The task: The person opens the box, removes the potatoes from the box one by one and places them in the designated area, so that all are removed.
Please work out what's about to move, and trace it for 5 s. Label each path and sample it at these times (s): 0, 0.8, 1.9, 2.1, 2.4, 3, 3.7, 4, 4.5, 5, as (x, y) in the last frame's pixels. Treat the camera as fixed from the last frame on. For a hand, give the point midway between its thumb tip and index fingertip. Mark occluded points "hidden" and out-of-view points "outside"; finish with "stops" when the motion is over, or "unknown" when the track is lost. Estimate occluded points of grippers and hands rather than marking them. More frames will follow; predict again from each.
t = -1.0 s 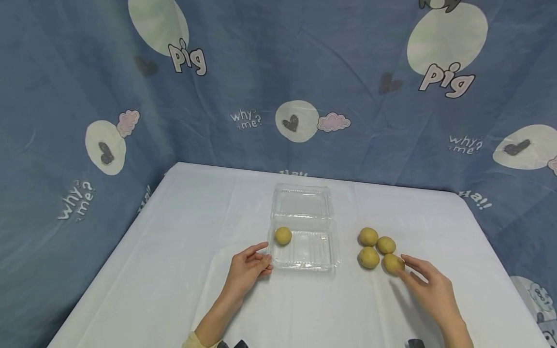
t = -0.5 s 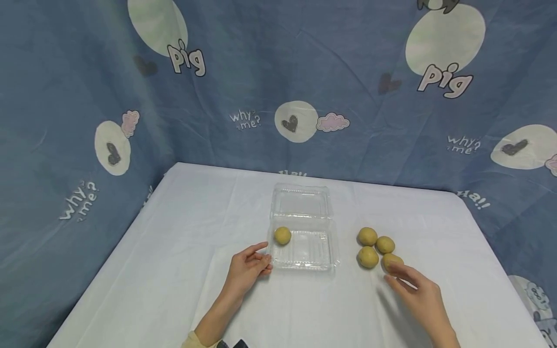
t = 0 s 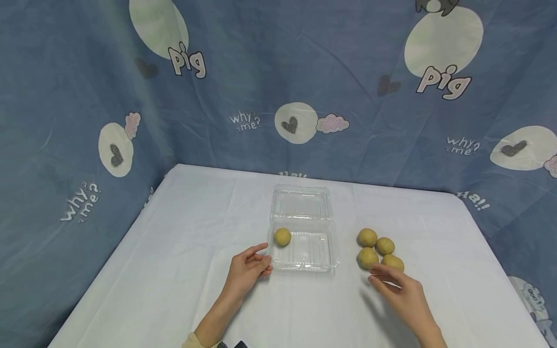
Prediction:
right hand: (361, 271) (343, 261) (316, 251) (312, 250) (306, 249) (295, 247) (287, 240) (285, 237) (280, 232) (273, 234)

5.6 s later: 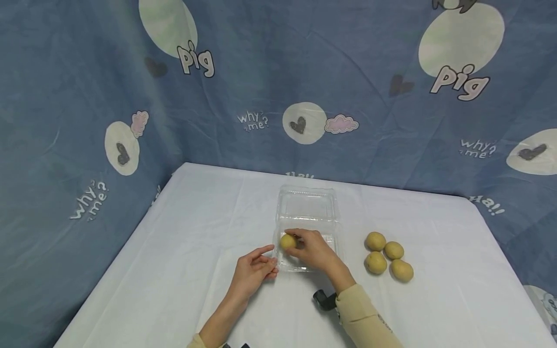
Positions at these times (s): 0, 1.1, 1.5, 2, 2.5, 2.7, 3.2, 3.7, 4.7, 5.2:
small yellow potato: (288, 243) (296, 243) (299, 244) (303, 248) (309, 250) (311, 251) (316, 254) (320, 255) (330, 260) (338, 263)
right hand: (277, 240) (285, 241) (287, 243) (291, 245) (297, 248) (300, 248) (304, 253) (309, 254) (318, 258) (325, 261)

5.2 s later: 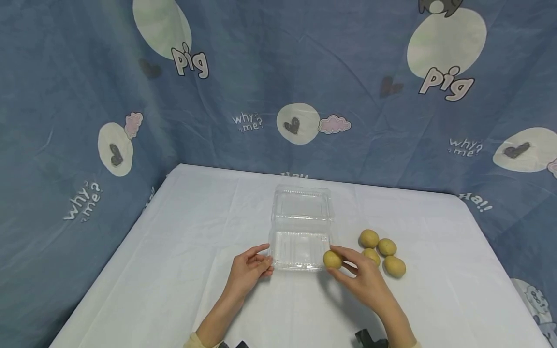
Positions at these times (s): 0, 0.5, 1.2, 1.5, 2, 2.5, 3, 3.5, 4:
small yellow potato: (332, 260) (339, 263) (347, 266) (349, 269) (356, 274) (368, 279) (373, 281) (380, 281) hidden
right hand: (320, 259) (326, 261) (334, 265) (337, 267) (344, 272) (355, 276) (361, 279) (367, 278) unknown

